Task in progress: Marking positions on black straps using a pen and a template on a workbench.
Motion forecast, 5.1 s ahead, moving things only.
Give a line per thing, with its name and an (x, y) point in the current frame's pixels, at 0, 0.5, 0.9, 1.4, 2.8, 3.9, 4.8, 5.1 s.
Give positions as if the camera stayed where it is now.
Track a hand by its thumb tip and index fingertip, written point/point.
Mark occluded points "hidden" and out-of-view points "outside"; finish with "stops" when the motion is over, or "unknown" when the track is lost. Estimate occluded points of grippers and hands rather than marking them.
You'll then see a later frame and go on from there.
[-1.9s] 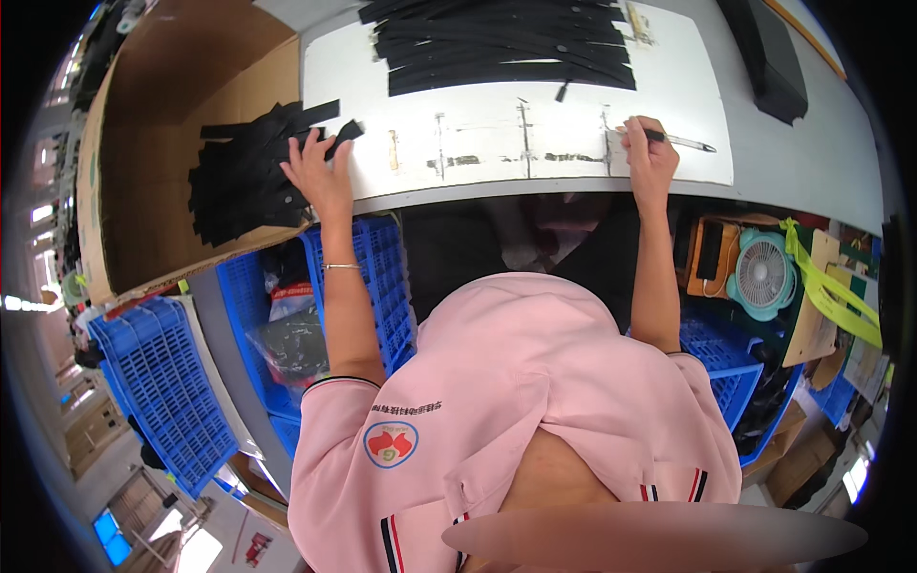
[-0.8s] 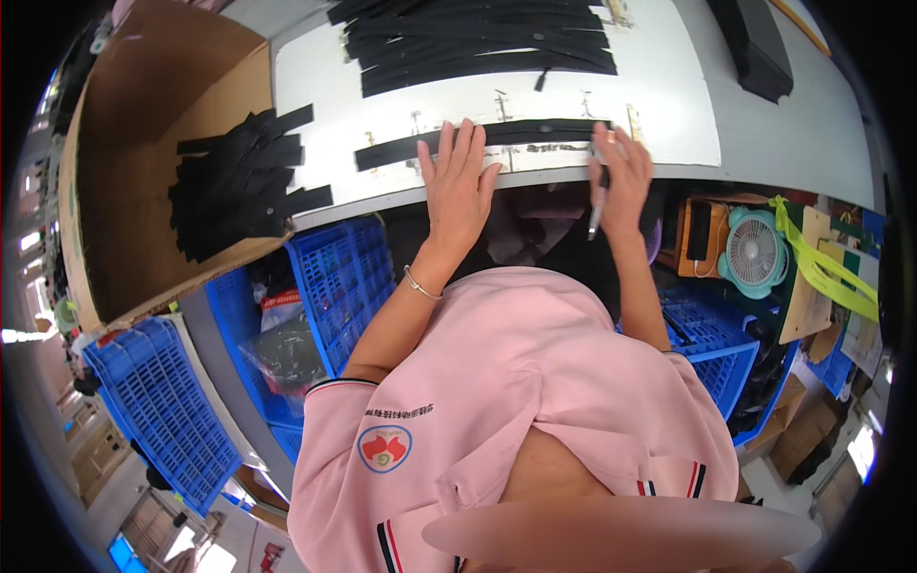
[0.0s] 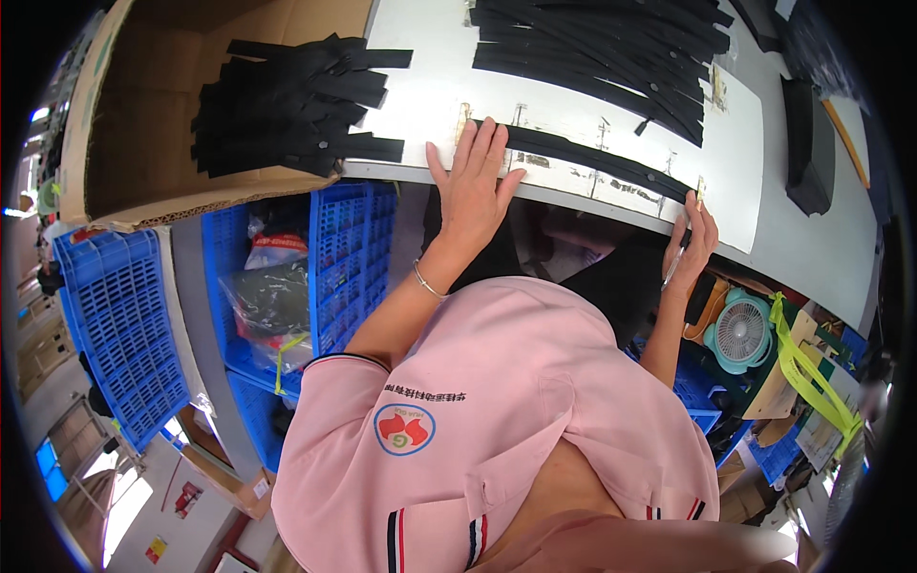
pen with black grip: (678, 255) (641, 173) (577, 131) (579, 134) (607, 222) (645, 163) (689, 192) (710, 194)
right hand: (681, 216)/(689, 197) (595, 143)/(585, 135) (535, 125)/(535, 133) (533, 127)/(537, 133) (601, 186)/(605, 161) (607, 146)/(607, 149) (635, 168)/(631, 170) (683, 169)/(672, 172)

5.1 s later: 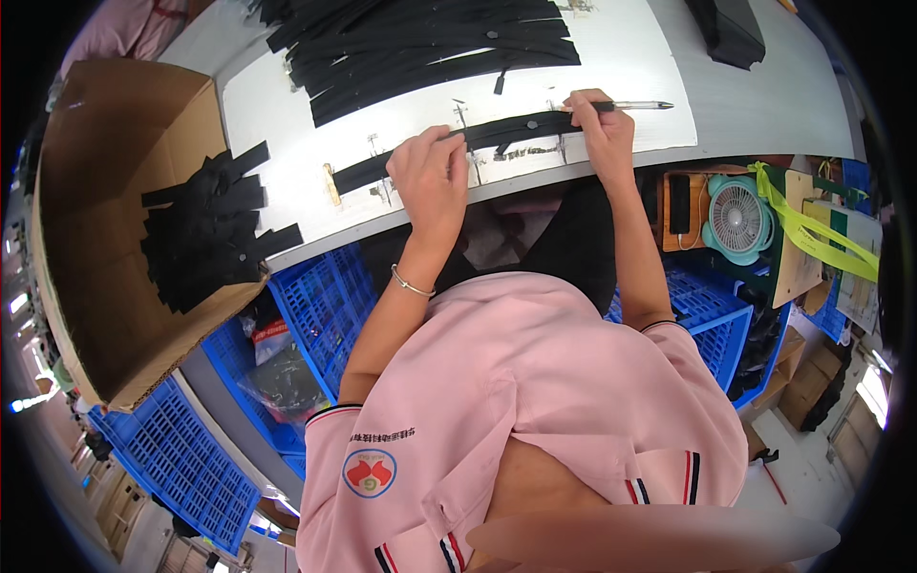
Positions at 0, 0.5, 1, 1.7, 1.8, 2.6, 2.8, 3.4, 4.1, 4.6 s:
pen with black grip: (616, 106) (599, 106) (597, 108) (630, 114) (628, 111) (495, 98) hidden hidden (380, 208) (524, 184)
black zipper strap: (466, 138) (466, 138) (466, 138) (439, 67) stops
bunch of black zipper straps: (205, 232) (205, 232) (205, 232) (205, 232) (205, 232) (205, 232) (202, 234) (214, 245) (234, 202) (234, 202)
black zipper strap: hidden hidden hidden hidden hidden hidden hidden hidden (242, 245) (357, 195)
left hand: (462, 148)/(462, 139) (543, 132)/(542, 122) (543, 133)/(542, 123) (495, 65)/(513, 48) (415, 99)/(436, 67) (216, 234)/(195, 269) (220, 230)/(206, 262) (201, 261)/(207, 269) (278, 230)/(248, 232) (426, 199)/(391, 165)
right hand: (573, 97)/(565, 105) (558, 102)/(556, 107) (558, 110)/(559, 118) (591, 100)/(580, 107) (589, 99)/(578, 106) (447, 87)/(441, 74) (234, 165)/(223, 142) (212, 253)/(214, 226) (355, 201)/(340, 191) (509, 159)/(496, 148)

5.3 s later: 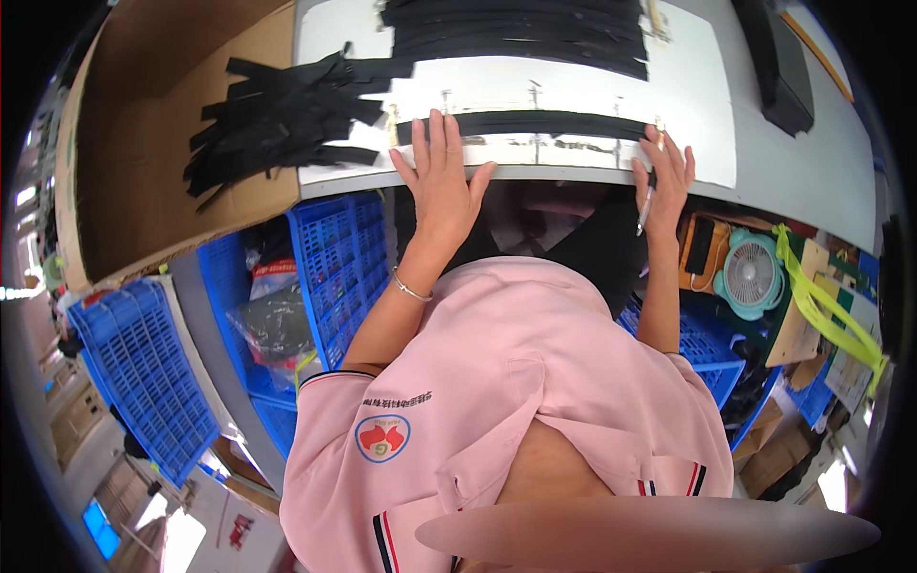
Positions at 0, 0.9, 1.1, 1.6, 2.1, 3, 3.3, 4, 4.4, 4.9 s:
pen with black grip: (648, 193) (543, 111) (512, 101) (510, 102) (514, 106) (588, 109) (586, 108) (670, 126) (659, 123) (653, 125)
left hand: (489, 165)/(449, 121) (469, 161)/(438, 124) (471, 160)/(441, 122) unknown
right hand: (634, 159)/(642, 144) (497, 102)/(489, 99) (464, 101)/(467, 107) (465, 105)/(469, 109) (471, 117)/(473, 126) (547, 103)/(551, 110) (546, 110)/(545, 118) (635, 108)/(626, 118) (624, 109)/(618, 117) (620, 118)/(617, 129)

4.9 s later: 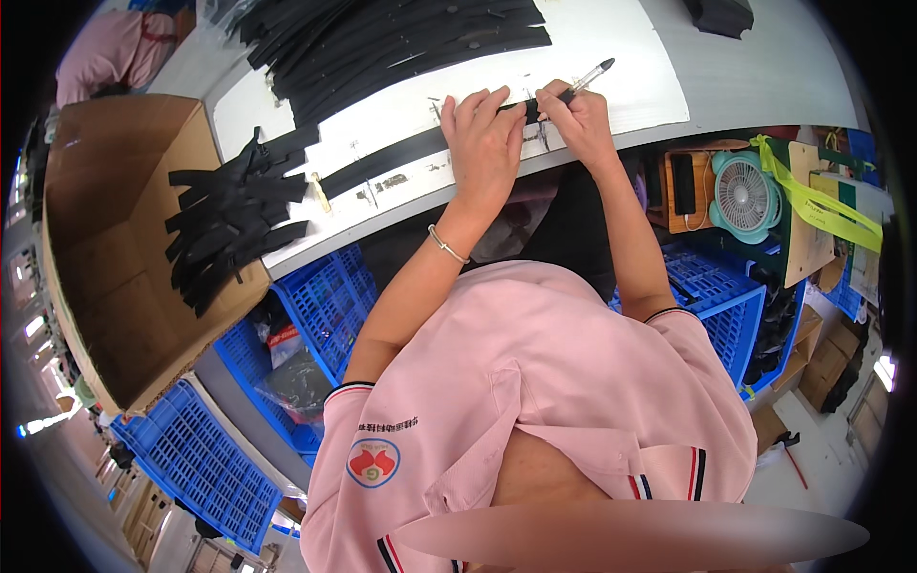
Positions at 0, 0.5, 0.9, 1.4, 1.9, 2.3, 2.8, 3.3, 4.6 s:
pen with black grip: (576, 87) (615, 94) (614, 88) (612, 91) (555, 175) (598, 168) (576, 156) (418, 130) (509, 101)
black zipper strap: (443, 139) (445, 133) (417, 76) (424, 70) stops
black zipper strap: hidden hidden hidden (254, 202) (421, 147) (447, 137) (439, 144) stops
left hand: (520, 122)/(520, 111) (502, 142)/(491, 108) (409, 128)/(413, 85) (341, 162)/(344, 152) (494, 130)/(495, 109) (408, 184)/(384, 155) (402, 195)/(366, 169) stops
right hand: (537, 94)/(541, 106) (574, 88)/(565, 98) (575, 81)/(565, 87) (566, 76)/(557, 77) (540, 141)/(537, 120) (580, 129)/(577, 111) (547, 123)/(538, 104) (379, 151)/(383, 150) (463, 108)/(471, 120)

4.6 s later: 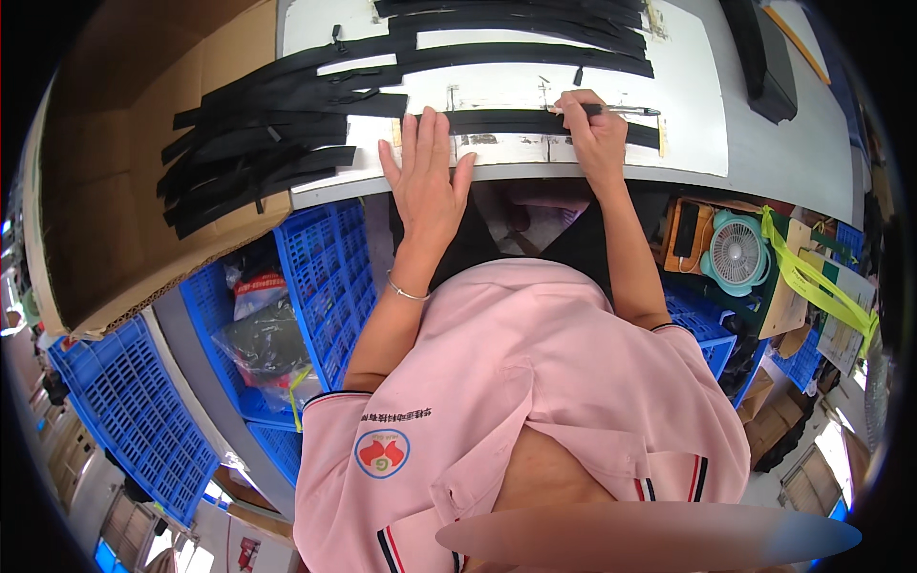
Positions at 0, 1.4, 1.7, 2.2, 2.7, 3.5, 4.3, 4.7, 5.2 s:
pen with black grip: (605, 109) (587, 115) (675, 131) (658, 128) (656, 131) (686, 146) (682, 138) (622, 177) (645, 186)
black zipper strap: (537, 122) (537, 122) (537, 122) (537, 122) (537, 122) (539, 63) (543, 53) stops
black zipper strap: hidden hidden hidden hidden hidden hidden (275, 115) (475, 118) (532, 113)
left hand: (470, 158)/(440, 117) (531, 131)/(530, 124) (528, 131)/(527, 125) (603, 135)/(606, 127) (601, 136)/(603, 128) (590, 108)/(584, 71) (379, 96)/(381, 84) (581, 135)/(595, 96) (497, 133)/(499, 106)
right hand: (563, 98)/(561, 111) (554, 117)/(554, 126) (641, 115)/(629, 121) (629, 112)/(621, 117) (625, 122)/(619, 130) (659, 124)/(646, 125) (652, 114)/(640, 114) (606, 137)/(612, 121) (637, 152)/(644, 134)

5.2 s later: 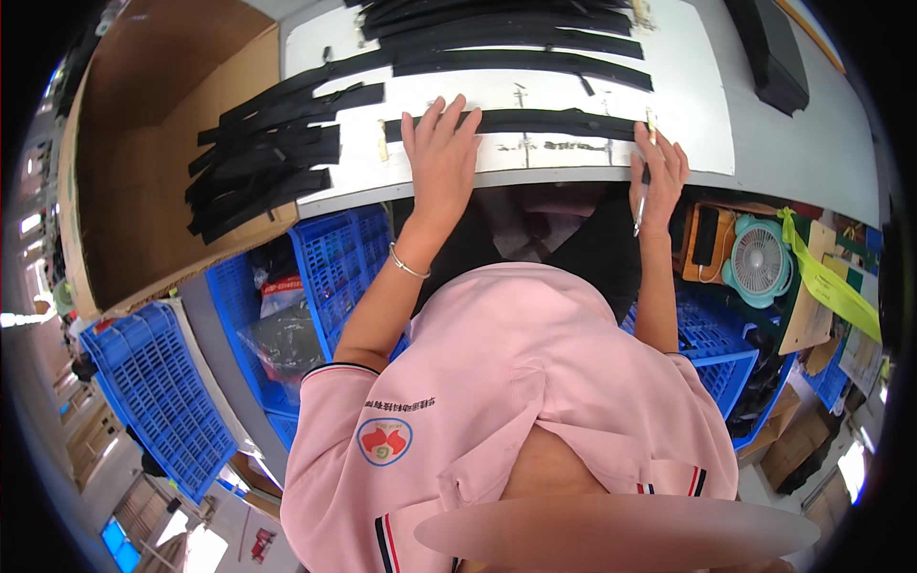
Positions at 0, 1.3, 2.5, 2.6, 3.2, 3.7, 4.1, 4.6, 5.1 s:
pen with black grip: (643, 189) (498, 108) (591, 111) (591, 111) (581, 113) (578, 116) (662, 125) (658, 121) (652, 125)
right hand: (635, 154)/(638, 134) (453, 115)/(458, 118) (549, 102)/(546, 111) (550, 101)/(545, 110) (539, 107)/(544, 117) (535, 116)/(537, 125) (617, 111)/(606, 115) (620, 108)/(614, 114) (618, 114)/(613, 123)

